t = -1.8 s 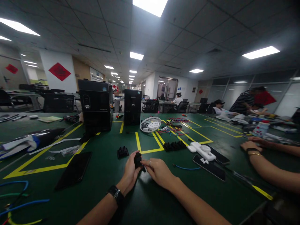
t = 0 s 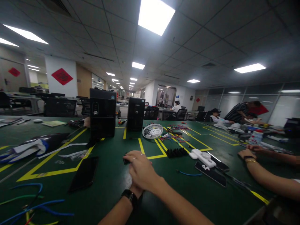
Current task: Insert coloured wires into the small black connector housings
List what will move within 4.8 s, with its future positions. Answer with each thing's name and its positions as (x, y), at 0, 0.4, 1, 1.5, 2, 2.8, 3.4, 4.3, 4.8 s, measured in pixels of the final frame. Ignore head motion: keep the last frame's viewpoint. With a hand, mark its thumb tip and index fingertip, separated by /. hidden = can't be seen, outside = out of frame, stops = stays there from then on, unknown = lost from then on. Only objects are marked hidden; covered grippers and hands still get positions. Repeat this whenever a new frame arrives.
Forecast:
black connector housing: (147, 164) (149, 159) (137, 155) stops
black connector housing: (170, 153) (170, 153) (170, 153) (154, 164) (136, 177) (133, 169) (136, 170) stops
short blue wire: (190, 174) (190, 174) (190, 174) (190, 174) (190, 174) (143, 168) (143, 169) (148, 177) (147, 175)
left hand: (141, 157)/(142, 156) (140, 161)/(139, 158) (146, 181)/(145, 179) (145, 174)/(142, 171) (138, 168)/(138, 165) (130, 159)/(133, 159) (136, 161)/(137, 160) (139, 163)/(138, 163) (138, 162)/(135, 161)
right hand: (130, 167)/(123, 158) (152, 166)/(148, 153) (146, 156)/(143, 147) (163, 154)/(162, 152) (177, 167)/(171, 162) (147, 168)/(144, 170) (146, 170)/(142, 169) (147, 175)/(141, 173) (145, 175)/(139, 174)

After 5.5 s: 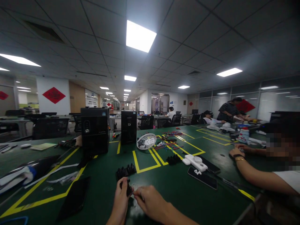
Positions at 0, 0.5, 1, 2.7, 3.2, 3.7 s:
black connector housing: (128, 189) (137, 196) (128, 190) (140, 166) stops
bunch of blue and yellow wires: outside outside outside outside outside (184, 200)
left hand: (128, 177)/(126, 178) (134, 180)/(137, 182) (123, 180)/(125, 179) unknown
right hand: (140, 191)/(137, 193) (122, 165)/(119, 165) (119, 206)/(117, 180) outside unknown

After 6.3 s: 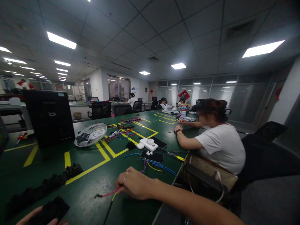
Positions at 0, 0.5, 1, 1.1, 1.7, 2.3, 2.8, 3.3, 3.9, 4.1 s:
black connector housing: hidden hidden (55, 216) (53, 216) (42, 207) (26, 212) stops
red wire: (111, 193) (135, 180) (163, 165) (160, 162) (104, 217) outside outside outside outside outside
right hand: (117, 193)/(119, 191) (138, 138)/(137, 138) (136, 160)/(137, 160) (137, 154)/(137, 153) (67, 172)/(65, 176) (52, 205)/(34, 200) (66, 188)/(60, 195) (40, 210)/outside (40, 213)/outside (39, 215)/outside

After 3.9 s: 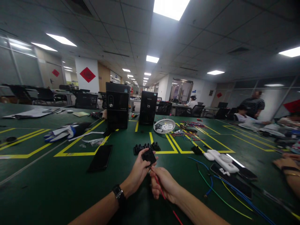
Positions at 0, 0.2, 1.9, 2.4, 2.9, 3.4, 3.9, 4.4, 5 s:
black connector housing: (149, 157) (150, 157) (145, 164) (168, 151) (164, 146) stops
black connector housing: (195, 150) (195, 150) (195, 150) (195, 150) (195, 150) (187, 145) (149, 166) (149, 168) (140, 160)
red wire: (162, 191) (161, 191) (8, 209) stops
green wire: (220, 199) (220, 199) (220, 199) hidden hidden hidden hidden (190, 160) (151, 165)
left hand: (151, 162)/(148, 149) (153, 162)/(149, 150) (142, 159)/(147, 159) (150, 158)/(150, 158) (153, 160)/(154, 158) (154, 160)/(155, 157) (148, 161)/(151, 158) (148, 161)/(149, 159) (136, 153)/(136, 154)
right hand: (152, 164)/(151, 175) (152, 164)/(150, 175) (88, 154)/(95, 138) (167, 158)/(164, 148) (166, 147)/(165, 139) (182, 145)/(183, 143) (186, 166)/(187, 164) (197, 170)/(196, 171) (156, 168)/(152, 165)

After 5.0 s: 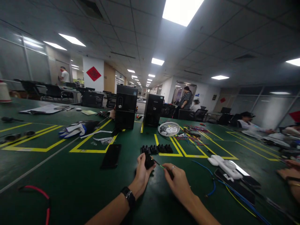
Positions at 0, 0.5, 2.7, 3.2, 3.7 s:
black connector housing: (149, 161) (150, 163) (145, 160) (147, 164) (151, 168)
green wire: (162, 166) (161, 168) hidden (129, 154) (84, 166)
left hand: (145, 154)/(145, 155) (149, 158)/(146, 154) (139, 152)/(142, 153) unknown

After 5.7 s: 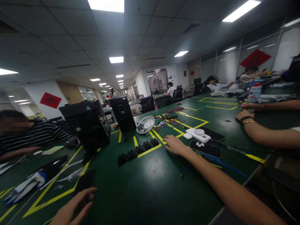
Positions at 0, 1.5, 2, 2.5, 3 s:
black connector housing: (123, 159) (131, 157) (132, 162) (130, 158) (130, 159)
blue wire with black tip: (185, 171) (185, 150) (180, 149) (158, 157) (159, 156)
left hand: (90, 197)/(95, 186) (136, 160)/(131, 154) (139, 165)/(131, 157) (133, 160)/(127, 156) (133, 162)/(128, 156)
right hand: (167, 146)/(163, 142) (174, 171)/(171, 175) (173, 164)/(172, 167) (140, 158)/(140, 158) (141, 162)/(142, 163)

